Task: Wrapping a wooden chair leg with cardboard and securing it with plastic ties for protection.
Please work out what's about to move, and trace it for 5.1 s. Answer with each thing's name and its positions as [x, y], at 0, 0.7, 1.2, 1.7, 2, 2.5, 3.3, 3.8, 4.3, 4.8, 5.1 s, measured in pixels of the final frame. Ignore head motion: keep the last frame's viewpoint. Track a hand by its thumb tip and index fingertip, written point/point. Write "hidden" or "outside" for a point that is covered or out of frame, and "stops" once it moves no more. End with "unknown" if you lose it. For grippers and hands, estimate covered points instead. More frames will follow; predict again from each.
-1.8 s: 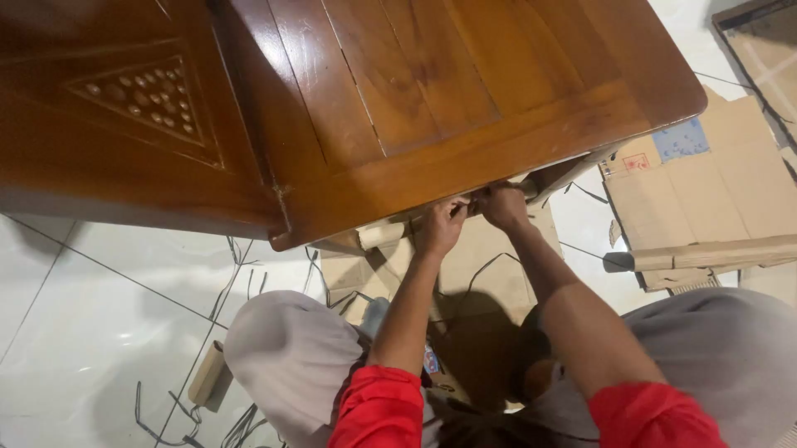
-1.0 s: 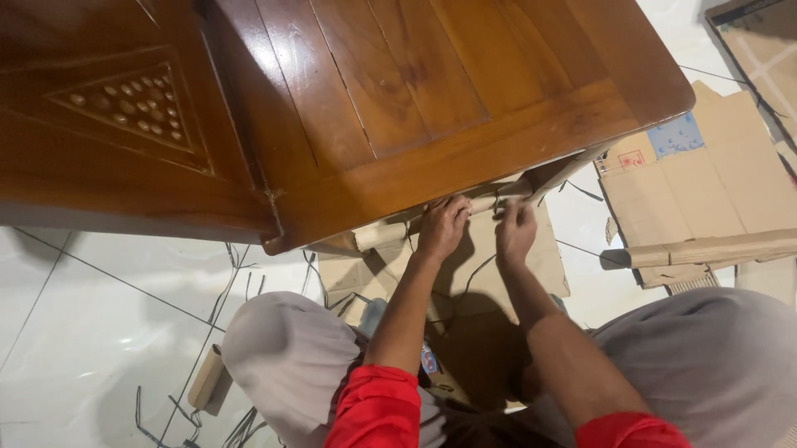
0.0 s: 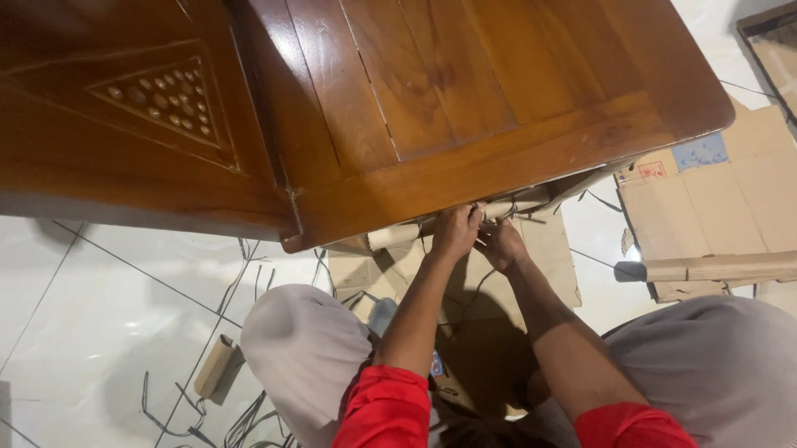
black plastic tie: [483, 218] [482, 223] [480, 221] [484, 216] [489, 218] [482, 222] [496, 207] [490, 209] stops
left hand: [480, 213]/[474, 218] [480, 204]/[475, 212] [478, 203]/[479, 205] [479, 201]/[475, 202] [489, 208]/[483, 205] [486, 206]/[480, 206] [485, 211]/[491, 204] stops
right hand: [482, 224]/[484, 204] [481, 234]/[484, 243] [480, 242]/[474, 236] [491, 241]/[483, 237] [495, 234]/[490, 231] [475, 234]/[480, 234] [496, 215]/[497, 214] [496, 213]/[495, 213] [490, 213]/[501, 214] [488, 214]/[492, 210] [492, 214]/[492, 212]

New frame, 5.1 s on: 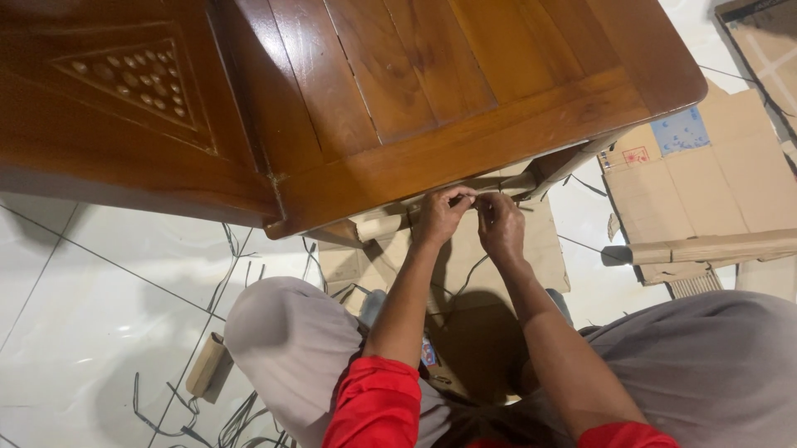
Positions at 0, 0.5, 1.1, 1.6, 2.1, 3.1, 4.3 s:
left hand: [469, 201]/[475, 194] [461, 188]/[465, 196] [469, 191]/[467, 194] [462, 188]/[455, 195] [462, 188]/[455, 191] [470, 192]/[466, 206] [467, 197]/[463, 196]

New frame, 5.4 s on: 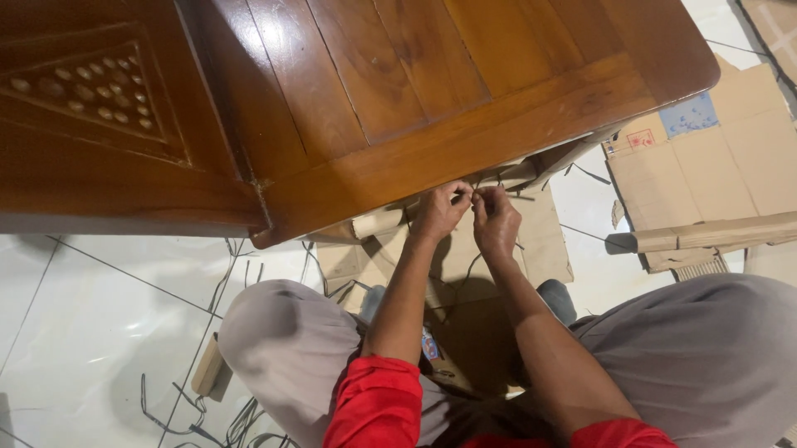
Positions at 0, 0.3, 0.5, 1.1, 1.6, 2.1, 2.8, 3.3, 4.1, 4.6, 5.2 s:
black plastic tie: [472, 264] [472, 264] [472, 264] [472, 264] [472, 264] [472, 264] [472, 264] [472, 264] [502, 262] [473, 268] [477, 261]
left hand: [468, 198]/[470, 192] [463, 198]/[468, 192] [465, 197]/[468, 191] [466, 195]/[467, 190] [465, 199]/[470, 194] [466, 196]/[468, 193] [463, 194]/[465, 188] [456, 188]/[462, 185] [451, 193]/[452, 193] [463, 238]/[459, 242] [481, 244]/[478, 233]
right hand: [478, 198]/[480, 195] [475, 199]/[475, 194] [475, 197]/[473, 196] [475, 198]/[471, 197] [472, 199]/[473, 197] [470, 197]/[472, 198] [473, 210]/[471, 216] [468, 251]/[472, 240] [475, 283]/[477, 263] [477, 267]/[481, 268] [480, 255]/[478, 264]

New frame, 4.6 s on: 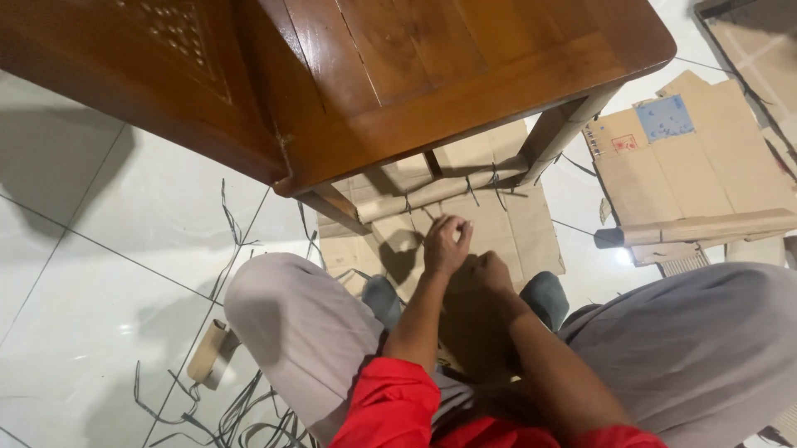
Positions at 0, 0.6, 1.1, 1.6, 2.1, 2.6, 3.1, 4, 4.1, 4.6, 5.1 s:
black plastic tie: [476, 256] [484, 239] [485, 234] [459, 231] [478, 226] [479, 230] [537, 235] [658, 250] [660, 255] [652, 217] [714, 257]
left hand: [469, 224]/[464, 228] [484, 233]/[482, 224] [466, 215]/[465, 212] [448, 211]/[451, 218] [478, 224]/[474, 228] [453, 218]/[455, 225] [467, 227]/[468, 232] [533, 251]/[529, 257] [537, 249]/[533, 256] [532, 241]/[531, 247] [528, 242]/[524, 249]
right hand: [478, 262]/[481, 264] [483, 244]/[480, 253] [509, 243]/[507, 257] [549, 246]/[547, 250] [482, 231]/[482, 239] [507, 234]/[499, 242] [548, 244]/[549, 244] [637, 262]/[635, 266] [644, 265]/[643, 267] [635, 234]/[641, 231] [657, 280]/[674, 274]

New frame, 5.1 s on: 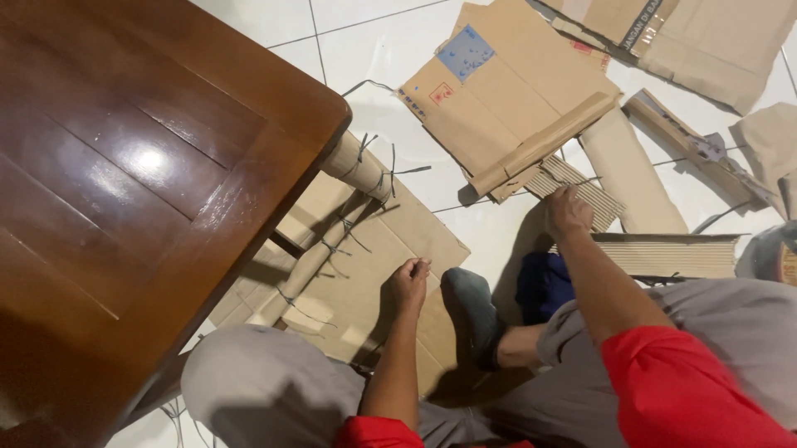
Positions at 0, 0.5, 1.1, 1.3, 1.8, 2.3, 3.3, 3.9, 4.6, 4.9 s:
curved corrugated cardboard strip: [577, 193] [544, 185] [420, 241] [421, 248] [440, 231] [338, 264] [144, 410] [151, 385] [171, 368] [170, 371]
black plastic tie: [580, 183] hidden hidden hidden [434, 280] [356, 329] hidden hidden hidden hidden
left hand: [426, 262]/[429, 265] [428, 263]/[431, 264] [418, 247]/[421, 255] [412, 242]/[406, 238] [412, 248]/[413, 238] [324, 279]/[324, 273] [197, 375]/[145, 389] [196, 359]/[140, 368] [191, 343]/[156, 344] [198, 338]/[160, 340]
right hand: [556, 214]/[567, 200] [528, 190]/[532, 188] [453, 258]/[445, 271] [428, 275]/[426, 288] [434, 283]/[434, 278] [357, 288]/[357, 287] [210, 369]/[227, 358] [234, 358]/[223, 329] [261, 350]/[242, 318] [246, 349]/[235, 323]

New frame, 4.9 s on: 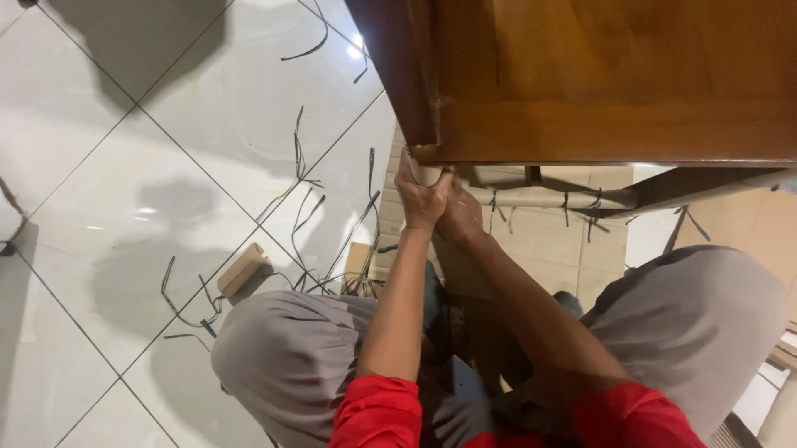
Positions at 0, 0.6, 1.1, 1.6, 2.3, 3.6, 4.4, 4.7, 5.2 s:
wooden chair: [573, 85] [573, 85] [588, 76] [589, 44] [599, 50] stops
curved corrugated cardboard strip: [427, 173] [414, 171] [416, 169] [463, 165] [471, 161] [554, 199] [559, 209] stops
left hand: [450, 171]/[435, 144] [436, 168]/[422, 145] [438, 166]/[427, 146] [483, 160]/[463, 142] [491, 164]/[461, 154] [547, 193]/[542, 173] [565, 228]/[569, 188] [534, 184]/[537, 161] [554, 143]/[557, 144]
right hand: [431, 209]/[440, 185] [736, 199]/[710, 186] outside outside [679, 163]/[672, 173] [552, 213]/[583, 190] [558, 222]/[571, 207] [555, 216]/[579, 215] [560, 214]/[597, 229]

